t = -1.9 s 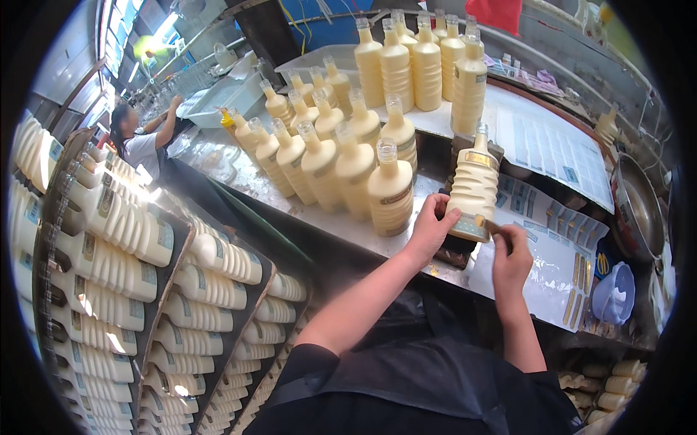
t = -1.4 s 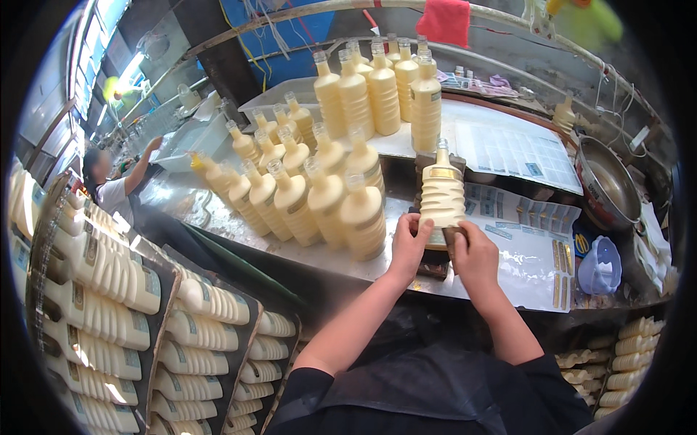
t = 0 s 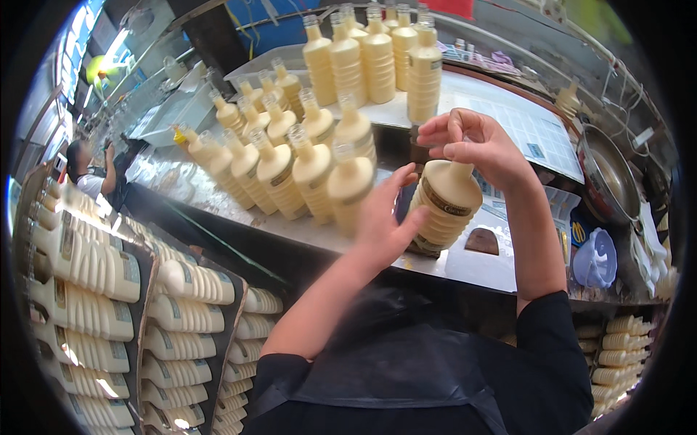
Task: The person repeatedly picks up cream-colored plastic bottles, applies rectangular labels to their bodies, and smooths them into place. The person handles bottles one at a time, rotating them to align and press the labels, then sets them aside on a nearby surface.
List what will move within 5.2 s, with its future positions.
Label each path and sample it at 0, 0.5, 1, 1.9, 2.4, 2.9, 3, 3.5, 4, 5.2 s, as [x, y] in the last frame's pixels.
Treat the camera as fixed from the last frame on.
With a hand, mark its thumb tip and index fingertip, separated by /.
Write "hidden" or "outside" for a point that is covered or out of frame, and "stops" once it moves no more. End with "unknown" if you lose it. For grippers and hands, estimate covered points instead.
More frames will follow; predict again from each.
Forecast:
cream ribbed bottle: [444, 201] [445, 176] [407, 137] [431, 177] [442, 184] [427, 173] hidden hidden hidden hidden
cream ribbed bottle: [355, 133] [355, 133] [354, 143] [362, 162] [384, 162] [352, 194] [335, 217] [272, 295] [282, 296] [285, 388]
cream ribbed bottle: [314, 177] [319, 180] [282, 205] [237, 325] [235, 404] outside outside outside outside hidden
cream ribbed bottle: [351, 190] [351, 190] [368, 190] [312, 266] [270, 335] [281, 418] [286, 425] outside outside hidden
left hand: [426, 210]/[408, 165] [330, 130]/[322, 125] [347, 163]/[338, 132] [291, 263]/[278, 240] [250, 344]/[234, 332] [259, 432]/[247, 433] outside outside outside unknown
right hand: [446, 146]/[457, 142] [379, 110]/[376, 93] [359, 118]/[353, 110] [367, 143]/[371, 134] [391, 130]/[394, 125] [366, 164]/[357, 155] [340, 191]/[330, 177] [274, 290]/[260, 279] [285, 291]/[278, 284] [278, 404]/[278, 392]

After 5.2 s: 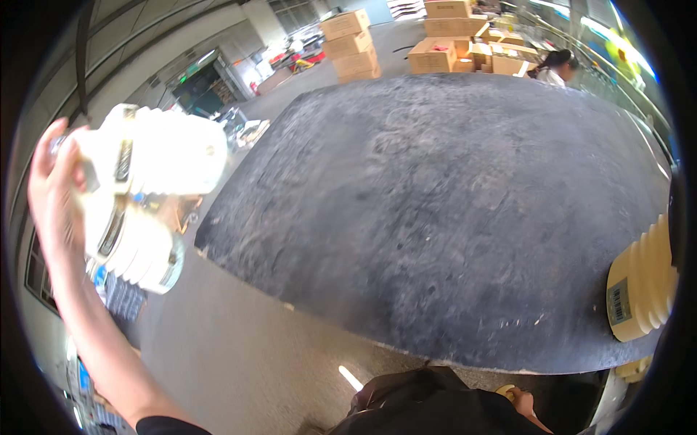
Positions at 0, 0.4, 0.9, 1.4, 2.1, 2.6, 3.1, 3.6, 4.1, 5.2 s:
cream ribbed bottle: hidden hidden outside outside [479, 114] [436, 91] [431, 81] [453, 104] [441, 97] [451, 103]
cream ribbed bottle: [506, 393] [503, 394] outside [448, 218] [419, 99] [398, 93] [397, 88] [409, 100] [409, 98] [415, 99]
cream ribbed bottle: [131, 245] [230, 145] [240, 133] [227, 136] [230, 128] [272, 91] [292, 89] [284, 90] [291, 80] [298, 71]
cream ribbed bottle: [158, 150] [282, 102] [290, 103] [276, 107] [281, 99] [294, 58] [319, 62] [310, 63] stops
left hand: [73, 146]/[65, 129] [257, 48]/[252, 39] [274, 48]/[272, 46] [282, 42]/[280, 38] [276, 40]/[277, 30] [284, 22]/[275, 14] [304, 28]/[297, 18] [283, 26]/[277, 16] [284, 42]/[270, 32] [311, 85]/[298, 76]

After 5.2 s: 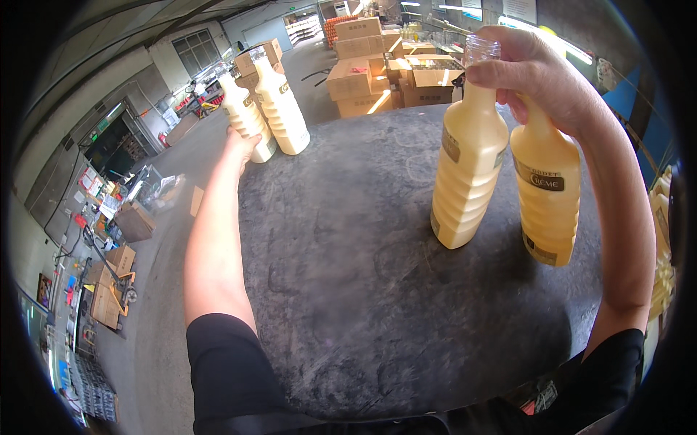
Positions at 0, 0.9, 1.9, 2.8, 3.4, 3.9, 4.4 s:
cream ribbed bottle: [547, 187] [530, 168] [537, 168] [368, 85] [363, 86] [361, 88] [354, 97]
cream ribbed bottle: [468, 163] [456, 164] [309, 103] [316, 95] stops
left hand: [259, 135]/[239, 126] [480, 87]/[460, 67] [302, 53]/[285, 50] [326, 266]/[318, 237] [325, 285]/[319, 247] [326, 281]/[321, 244] [313, 283]/[310, 242]
right hand: [467, 75]/[459, 46] [522, 27]/[522, 32] [558, 93]/[573, 90] [344, 29]/[365, 16] [337, 39]/[356, 27] [336, 44]/[349, 36] [334, 58]/[347, 36]

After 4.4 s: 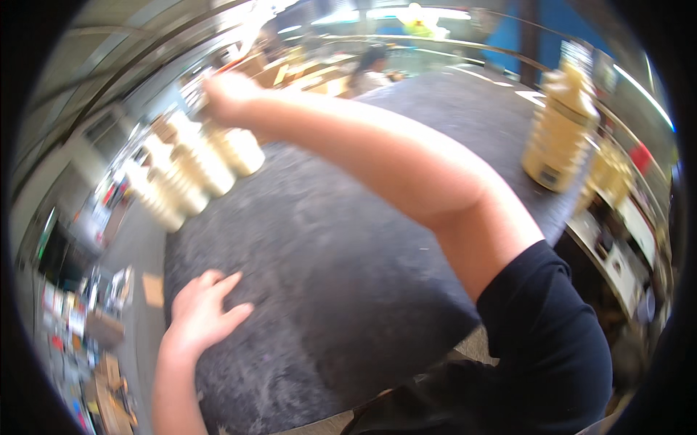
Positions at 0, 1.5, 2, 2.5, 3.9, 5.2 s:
cream ribbed bottle: [234, 144] hidden hidden hidden [285, 103] [285, 103]
cream ribbed bottle: [560, 125] [530, 122] [488, 114] [250, 143] [242, 142] [236, 127]
cream ribbed bottle: hidden [540, 111] [519, 102] [286, 104] [272, 116] [264, 114]
cream ribbed bottle: hidden [579, 105] [573, 106] [538, 82] [474, 82] [475, 81]
cream ribbed bottle: hidden [570, 101] [613, 129] [587, 99] [528, 97] [528, 97]
left hand: [245, 314]/[232, 281] [573, 51]/[546, 26] [538, 32]/[528, 30] [278, 41]/[271, 29] [229, 86]/[205, 74] [289, 140]/[272, 146]
right hand: [198, 120]/[204, 96] [566, 34]/[568, 35] [586, 56]/[576, 41] [543, 24]/[531, 10] [485, 29]/[477, 15] [483, 30]/[476, 19]

